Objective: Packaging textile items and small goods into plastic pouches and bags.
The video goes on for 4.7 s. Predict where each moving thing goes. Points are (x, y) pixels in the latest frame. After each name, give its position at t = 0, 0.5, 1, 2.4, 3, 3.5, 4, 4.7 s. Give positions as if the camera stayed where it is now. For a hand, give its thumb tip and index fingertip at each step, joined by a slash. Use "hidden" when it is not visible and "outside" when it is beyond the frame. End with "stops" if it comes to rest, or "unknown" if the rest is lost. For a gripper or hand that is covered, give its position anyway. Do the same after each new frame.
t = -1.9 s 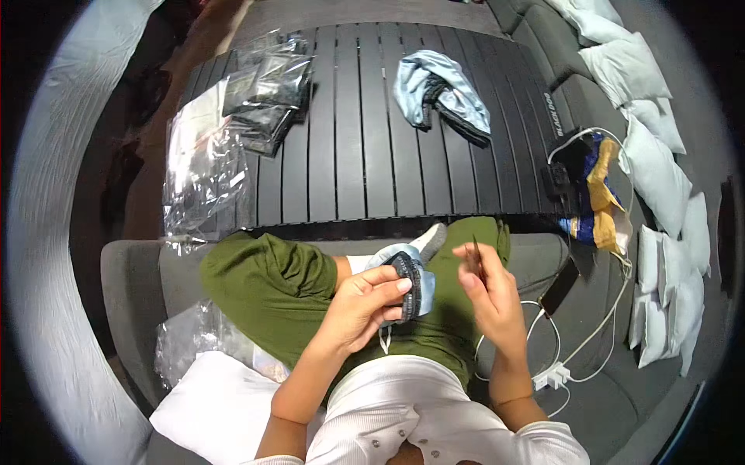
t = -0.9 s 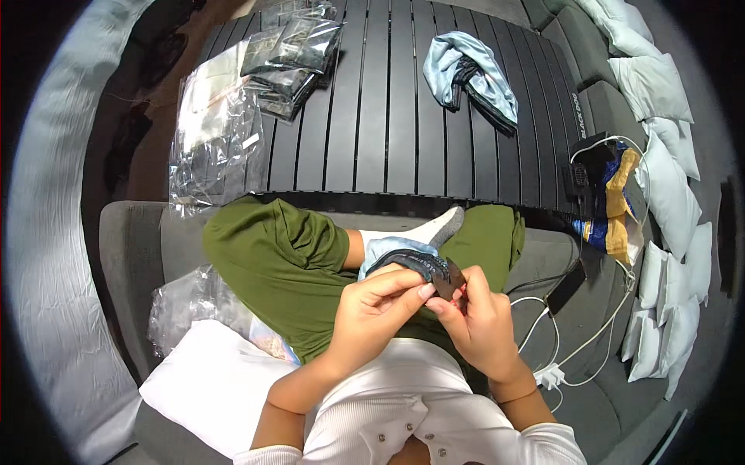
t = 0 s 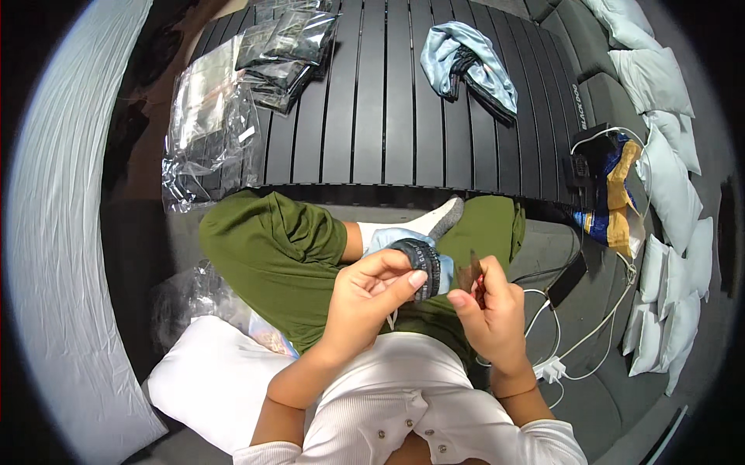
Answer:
camouflage neck gaiter with light blue inside: (414, 260) (404, 250) (425, 260) (407, 255) (407, 248) (417, 258) (427, 268) (429, 269)
red-handled thread snips: (471, 279) (452, 283) (466, 275) (465, 291) (467, 289) (467, 285) (502, 268) (503, 281)
left hand: (415, 278)/(417, 265) (424, 283)/(409, 280) (418, 276)/(406, 254) (423, 286)/(436, 257) (423, 286)/(435, 256) unknown
right hand: (448, 290)/(468, 281) (436, 294)/(459, 291) (452, 285)/(468, 290) (441, 310)/(477, 295) (444, 302)/(485, 292) (442, 300)/(482, 288) (465, 282)/(497, 280) (459, 286)/(492, 278)

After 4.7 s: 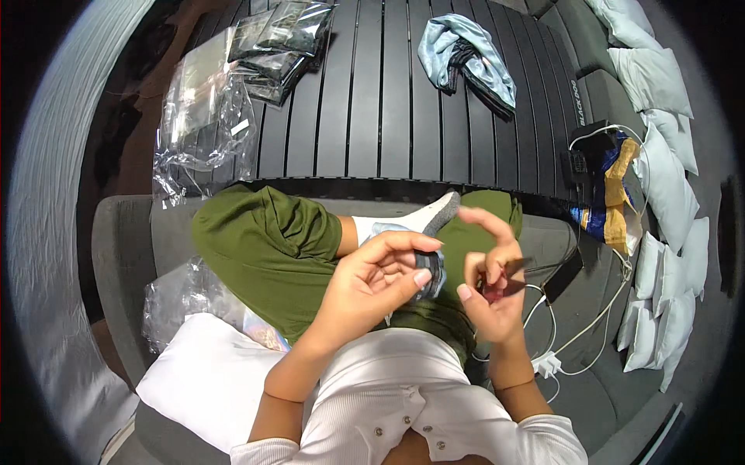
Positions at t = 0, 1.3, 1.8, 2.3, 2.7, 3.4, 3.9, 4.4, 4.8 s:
camouflage neck gaiter with light blue inside: (427, 267) (420, 281) (429, 269) (434, 267) (408, 241) (371, 257) (400, 238) (432, 244) (389, 245)
red-handled thread snips: (503, 280) (507, 221) (532, 207) (502, 224) (485, 246) (507, 204) (459, 247) (487, 202) (490, 222)
left hand: (423, 273)/(428, 241) (393, 293)/(380, 297) (423, 239)/(431, 250) (427, 266)/(415, 292) (409, 225)/(405, 249) (285, 213)/(319, 210) (403, 254)/(407, 252) (420, 275)/(429, 276) (362, 226)/(385, 212)
right hand: (458, 284)/(491, 277) (468, 252)/(504, 240) (500, 204)/(521, 212) (459, 247)/(493, 236) (451, 259)/(459, 227) (464, 214)/(467, 195) (428, 256)/(426, 254) (470, 199)/(462, 216) (407, 266)/(416, 232)

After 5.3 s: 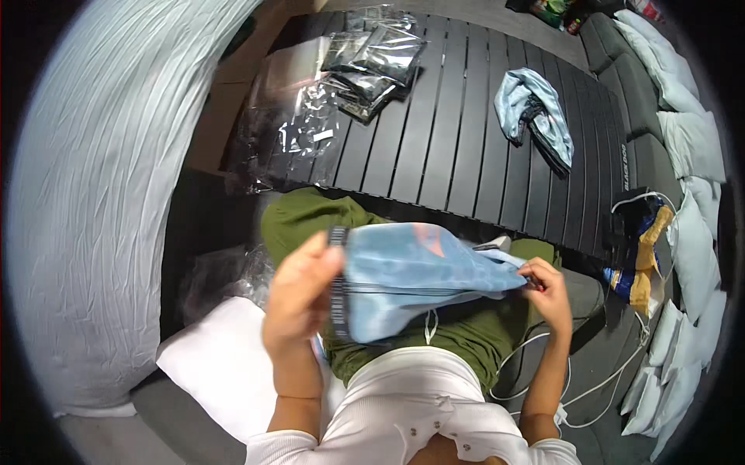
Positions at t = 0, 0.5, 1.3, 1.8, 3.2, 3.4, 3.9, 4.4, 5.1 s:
camouflage neck gaiter with light blue inside: (413, 276) (434, 285) (450, 276) (446, 280) (418, 272) (412, 268) (412, 270) (413, 268) (406, 266)
red-handled thread snips: (533, 282) (543, 281) (602, 299) (546, 277) hidden hidden (524, 302) (549, 283) (600, 255)
left hand: (326, 249)/(346, 234) (334, 229)/(334, 244) (262, 242)/(273, 243) (377, 235)/(394, 224) (462, 301)/(460, 243) (458, 292)/(458, 239) (476, 308)/(485, 282) (475, 317)/(484, 298) (465, 305)/(475, 274)
right hand: (523, 285)/(523, 275) (531, 282)/(542, 277) (601, 286)/(596, 287) (524, 288)/(527, 280) (515, 261)/(517, 243) (505, 299)/(517, 279) (489, 297)/(496, 293) (520, 283)/(516, 284) (597, 234)/(589, 233)

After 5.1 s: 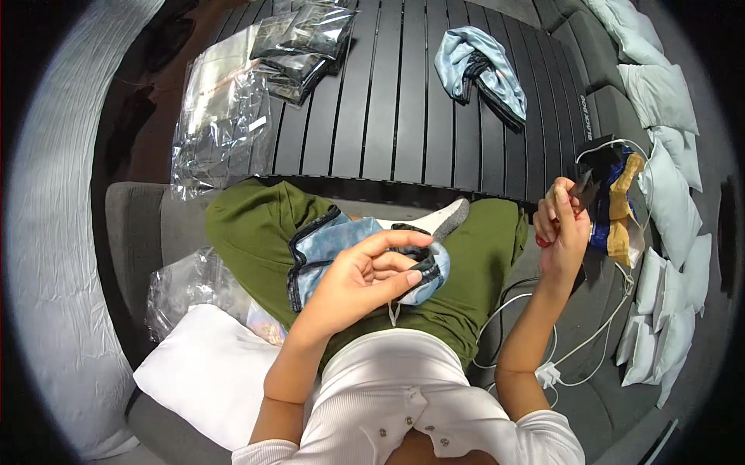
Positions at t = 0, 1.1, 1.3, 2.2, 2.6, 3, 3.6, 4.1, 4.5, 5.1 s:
red-handled thread snips: (570, 209) (595, 210) (579, 198) (461, 290) (461, 289) (465, 286) (470, 281) (462, 287) (521, 250) (523, 249)
left hand: (419, 282)/(426, 246) (453, 314)/(454, 310) (446, 313)/(457, 310) (423, 300)/(446, 265) (428, 301)/(454, 268) (431, 302)/(458, 265) (433, 297)/(459, 257) (435, 299)/(463, 259) (433, 297)/(461, 257) (438, 262)/(446, 206)
right hand: (564, 187)/(555, 187) (604, 188)/(591, 190) (580, 175)/(569, 179) (458, 305)/(462, 294) (456, 302)/(456, 291) (457, 302)/(464, 293) (463, 294)/(468, 287) (455, 300)/(462, 293) (514, 276)/(512, 261) (497, 245)/(501, 225)

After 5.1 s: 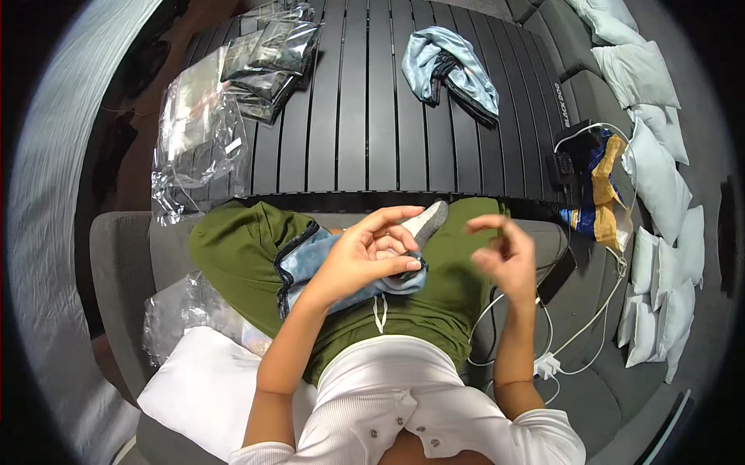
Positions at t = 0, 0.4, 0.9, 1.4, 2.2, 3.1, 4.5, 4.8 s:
camouflage neck gaiter with light blue inside: (326, 265) (375, 274) (433, 273) (449, 273) (441, 271) (386, 228) (357, 52) outside
red-handled thread snips: (503, 248) (533, 230) (584, 248) (577, 213) (528, 184) (463, 163) (467, 170) (467, 170)
left hand: (416, 269)/(420, 212) (425, 271)/(430, 256) (455, 256)/(459, 230) (374, 245)/(367, 264) (386, 295)/(350, 298) (355, 176)/(394, 193) outside outside
right hand: (475, 246)/(478, 225) (508, 226)/(510, 233) (581, 224)/(570, 233) (554, 196)/(551, 198) (524, 182)/(510, 206) (465, 173)/(476, 153) outside outside

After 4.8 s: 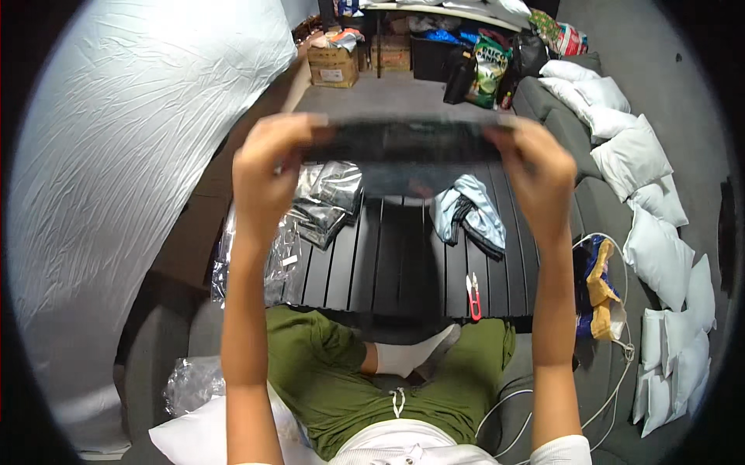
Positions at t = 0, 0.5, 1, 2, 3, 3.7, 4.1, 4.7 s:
camouflage neck gaiter with light blue inside: (407, 157) (401, 256) (397, 255) (423, 308) (410, 286) (418, 256) (412, 257) (396, 279)
left hand: (296, 152)/(315, 131) (364, 331)/(372, 322) (394, 333)/(399, 323) (384, 300)/(381, 282) (337, 277)/(320, 268) (368, 255)/(343, 243) (321, 254)/(328, 257) (310, 250)/(309, 249)
right hand: (504, 147)/(499, 142) (445, 335)/(444, 329) (435, 342)/(434, 334) (412, 294)/(395, 288) (484, 267)/(489, 257) (471, 270)/(483, 251) (482, 267)/(483, 266) (492, 243)/(497, 235)

